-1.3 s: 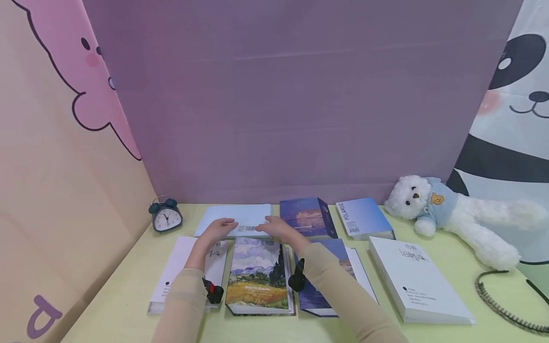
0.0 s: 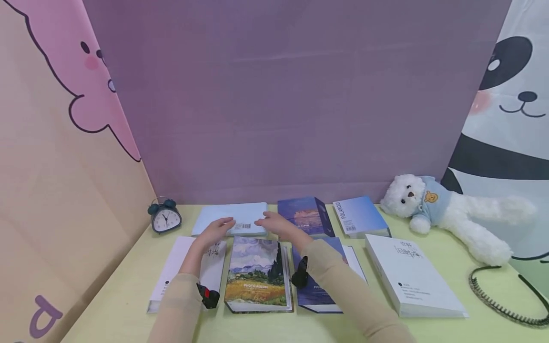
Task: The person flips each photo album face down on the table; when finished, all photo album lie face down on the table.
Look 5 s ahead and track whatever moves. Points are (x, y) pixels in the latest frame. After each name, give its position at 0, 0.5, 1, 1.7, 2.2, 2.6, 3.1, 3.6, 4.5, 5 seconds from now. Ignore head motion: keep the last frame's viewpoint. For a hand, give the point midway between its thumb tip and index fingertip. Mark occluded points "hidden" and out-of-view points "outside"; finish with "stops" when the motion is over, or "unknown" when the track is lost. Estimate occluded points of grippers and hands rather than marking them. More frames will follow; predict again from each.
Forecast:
white photo album: (413, 274) (413, 274) (413, 274) (413, 274) (413, 274) (413, 274) (408, 274) (406, 270) (399, 258) (403, 256)
left hand: (246, 217) (262, 212) (303, 231) (368, 251) (388, 265) (389, 264) (390, 266) (386, 261) (399, 248) (397, 243)
right hand: (271, 215) (297, 213) (329, 223) (383, 244) (402, 273) (406, 282) (410, 289) (413, 283) (421, 257) (424, 254)

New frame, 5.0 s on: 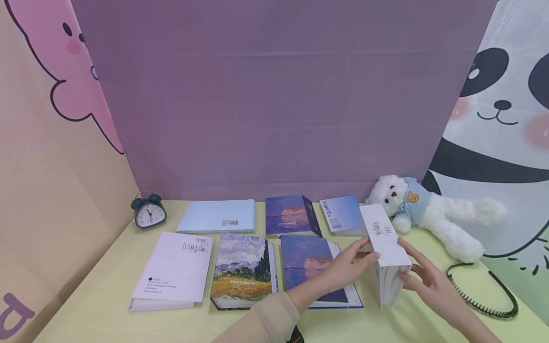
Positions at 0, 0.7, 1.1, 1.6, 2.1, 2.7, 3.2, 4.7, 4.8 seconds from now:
white photo album: (386, 253) (395, 259) (398, 261) (399, 264) (397, 266) stops
left hand: (381, 241) (391, 260) (392, 276) (389, 282) (390, 286) (389, 286) (388, 281) (350, 257) (341, 255)
right hand: (405, 252) (422, 249) (423, 249) (431, 255) (427, 257) (426, 264) (425, 260) (378, 244) (369, 245)

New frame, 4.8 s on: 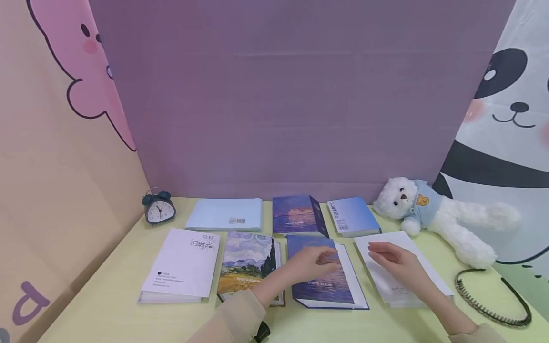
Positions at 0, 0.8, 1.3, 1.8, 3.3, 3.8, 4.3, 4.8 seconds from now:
large purple seascape photo album: (323, 272) (323, 272) (322, 272) (323, 271) (314, 260) (310, 255) (307, 253) (315, 254)
left hand: (347, 256) (304, 247) (304, 256) (304, 254) (297, 238) (305, 235) (307, 232) (313, 242)
right hand: (376, 247) (337, 266) (338, 270) (340, 271) (319, 250) (319, 235) (327, 229) (333, 234)

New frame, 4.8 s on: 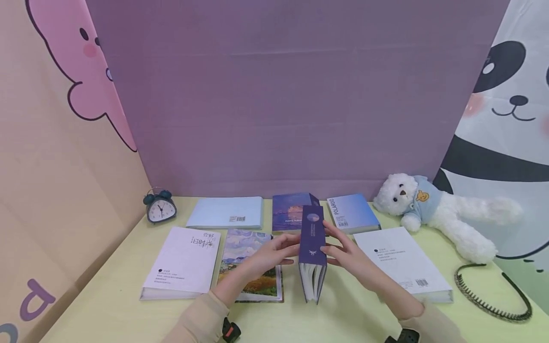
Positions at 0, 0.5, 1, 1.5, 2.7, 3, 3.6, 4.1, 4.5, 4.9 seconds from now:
large purple seascape photo album: (313, 251) (323, 254) (327, 262) (329, 266) stops
left hand: (312, 239) (320, 245) (321, 258) (316, 261) (315, 260) (315, 260) (314, 256) (299, 245) (273, 233) (255, 232)
right hand: (331, 230) (341, 230) (349, 237) (355, 250) (348, 257) (348, 257) (348, 257) (339, 249) (306, 245) (277, 252)

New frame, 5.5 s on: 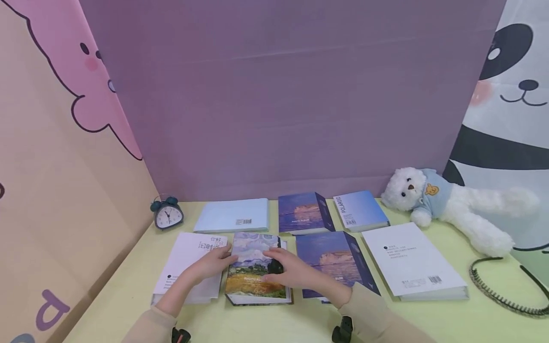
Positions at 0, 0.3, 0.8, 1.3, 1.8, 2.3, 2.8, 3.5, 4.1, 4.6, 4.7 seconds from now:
wheat field painting photo album: (257, 268) (257, 268) (257, 267) (253, 261) (249, 260) (242, 257) (241, 253) (250, 255) (259, 255) (264, 264) (264, 265)
left hand: (248, 246) (250, 252) (249, 252) (246, 240) (243, 236) (235, 231) (241, 231) (255, 239) (261, 243) (267, 249) (265, 251)

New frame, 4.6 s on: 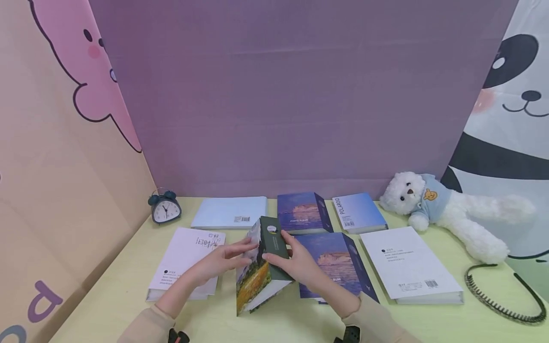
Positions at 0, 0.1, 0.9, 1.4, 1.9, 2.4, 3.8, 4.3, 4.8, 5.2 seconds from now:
left hand: (265, 248) (264, 250) (257, 252) (257, 252) (255, 251) (257, 250) (236, 242) (216, 237) (199, 239) (190, 242)
right hand: (284, 237) (284, 239) (283, 251) (283, 255) unknown

